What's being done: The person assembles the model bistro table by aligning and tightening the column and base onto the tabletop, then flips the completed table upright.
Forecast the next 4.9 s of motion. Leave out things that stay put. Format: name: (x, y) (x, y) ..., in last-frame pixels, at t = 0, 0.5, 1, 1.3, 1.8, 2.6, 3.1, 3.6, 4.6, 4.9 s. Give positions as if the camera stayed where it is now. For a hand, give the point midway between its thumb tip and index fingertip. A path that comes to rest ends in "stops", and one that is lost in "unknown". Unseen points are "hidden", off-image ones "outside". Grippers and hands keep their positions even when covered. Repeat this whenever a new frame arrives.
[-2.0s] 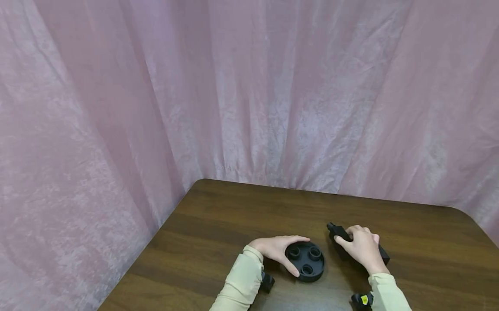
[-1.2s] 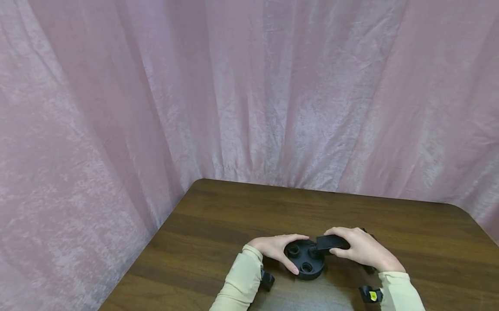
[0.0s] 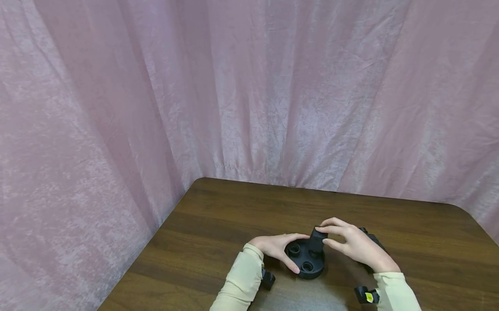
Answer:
right hand: (316, 234) (320, 237) (319, 233) (318, 235) (322, 236) (310, 231) (311, 226) (315, 225) (323, 238) (316, 238)

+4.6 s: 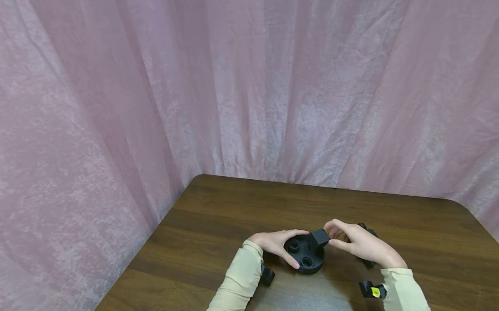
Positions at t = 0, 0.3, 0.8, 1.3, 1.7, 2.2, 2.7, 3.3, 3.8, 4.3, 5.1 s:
black table leg: (318, 240) (315, 240) (307, 237) (309, 237) (312, 238) (317, 238) (319, 238) (314, 228) stops
black table leg: hidden hidden hidden hidden hidden hidden hidden (360, 248) (361, 247) (357, 247) (320, 242)
right hand: (322, 235) (315, 234) (303, 232) (306, 227) (313, 224) (317, 226) (318, 229) (355, 233) (347, 237) (342, 246) (320, 235)

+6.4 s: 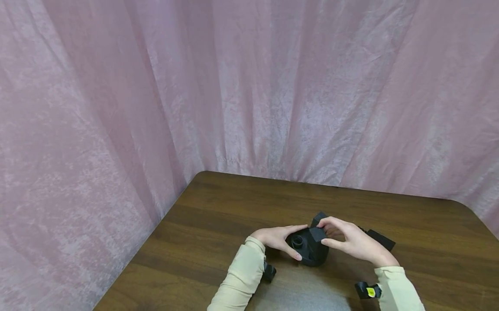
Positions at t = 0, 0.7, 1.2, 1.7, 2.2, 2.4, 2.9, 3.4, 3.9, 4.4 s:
right hand: (316, 233) (325, 233) (327, 241) (313, 249) (308, 237) (309, 237) (321, 235) (321, 235) (326, 241) (326, 249)

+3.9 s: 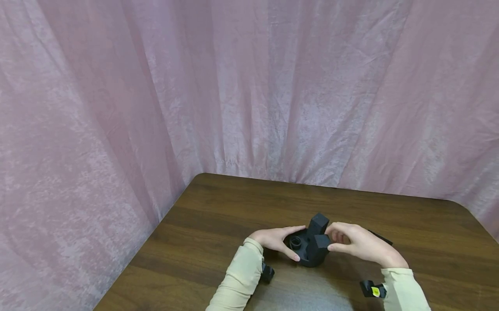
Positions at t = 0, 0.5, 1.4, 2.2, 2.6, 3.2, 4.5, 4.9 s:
black table leg: (378, 238) (378, 238) (378, 238) (378, 238) (372, 239) (372, 231) (320, 234) (311, 237)
right hand: (323, 241) (323, 249) (312, 247) (344, 227) (367, 237) (366, 230) (319, 230) (310, 231)

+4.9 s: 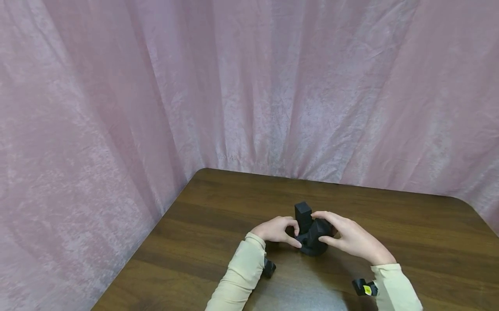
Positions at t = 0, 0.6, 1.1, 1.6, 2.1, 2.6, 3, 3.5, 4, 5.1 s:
black table leg: (317, 232) (313, 233) (311, 235) (312, 240) (311, 243) (308, 240) (305, 238) (305, 235) (307, 235) (311, 238)
right hand: (313, 227) (310, 226) (313, 228) (317, 240) (304, 241) (301, 235) (295, 232) (301, 224) (306, 227) (316, 229)

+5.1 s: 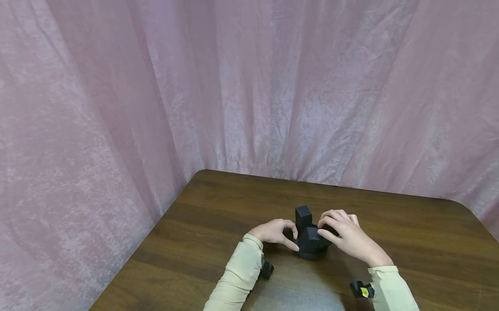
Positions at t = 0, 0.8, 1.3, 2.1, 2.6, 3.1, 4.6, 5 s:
round black tabletop with three sockets: (311, 245) (310, 246) (310, 246) (310, 247) (310, 248) (311, 245) (312, 235) (312, 232)
black table leg: (327, 234) (327, 234) (327, 234) (327, 234) (327, 234) (327, 234) (324, 216) (323, 218)
black table leg: (310, 239) (311, 242) (308, 243) (303, 242) (302, 243) (303, 242) (308, 216) (311, 208)
left hand: (293, 243) (293, 244) (293, 243) (293, 241) (293, 242) (292, 243) (295, 232) (297, 225)
right hand: (314, 230) (317, 238) (316, 242) (298, 238) (296, 240) (317, 245) (319, 237) (319, 231)

